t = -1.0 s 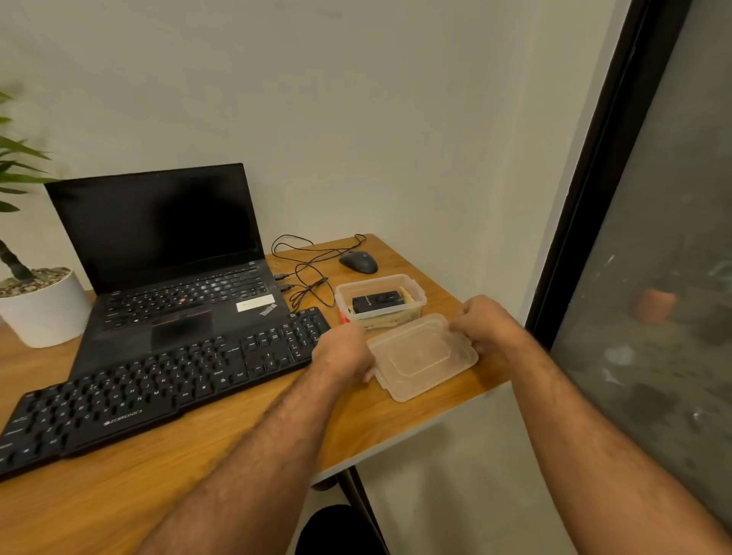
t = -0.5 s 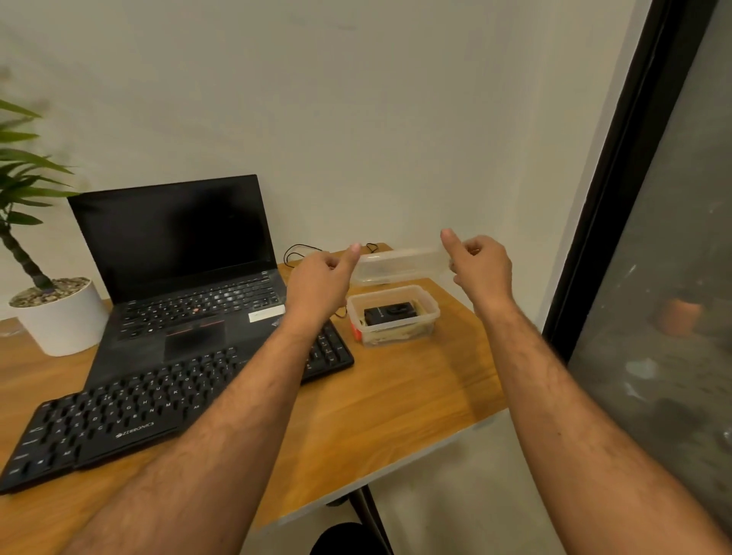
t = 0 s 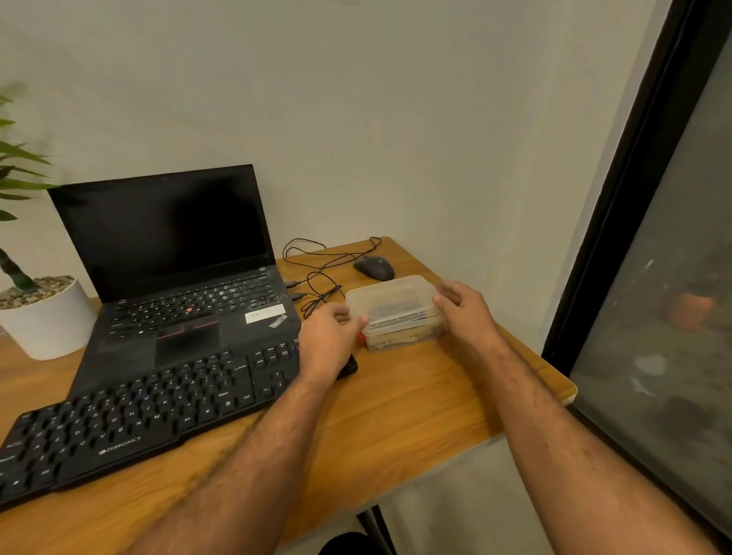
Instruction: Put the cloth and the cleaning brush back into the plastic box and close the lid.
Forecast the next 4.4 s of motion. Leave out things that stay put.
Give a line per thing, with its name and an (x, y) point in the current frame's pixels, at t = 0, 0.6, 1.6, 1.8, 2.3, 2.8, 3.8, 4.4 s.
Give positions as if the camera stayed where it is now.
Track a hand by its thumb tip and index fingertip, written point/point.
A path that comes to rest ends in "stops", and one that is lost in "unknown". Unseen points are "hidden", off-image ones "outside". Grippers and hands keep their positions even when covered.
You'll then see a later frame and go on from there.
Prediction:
translucent plastic lid: (393, 300) (402, 310) (435, 356) (436, 357) (434, 358) (419, 356) (413, 346) (430, 322)
clear plastic box with red latches: (397, 322) (405, 328) (439, 383) (439, 384) (436, 383) (421, 384) (411, 370) (434, 342)
left hand: (364, 312)/(347, 305) (364, 316)/(355, 308) (389, 360)/(380, 368) (388, 360)/(380, 370) (389, 360)/(382, 374) (390, 357)/(373, 376) (370, 336)/(348, 323) (428, 335)/(414, 315)
right hand: (436, 296)/(441, 279) (446, 305)/(438, 299) (482, 354)/(488, 366) (482, 356)/(488, 367) (486, 350)/(480, 362) (432, 353)/(432, 330) (437, 338)/(438, 340) (465, 321)/(460, 311)

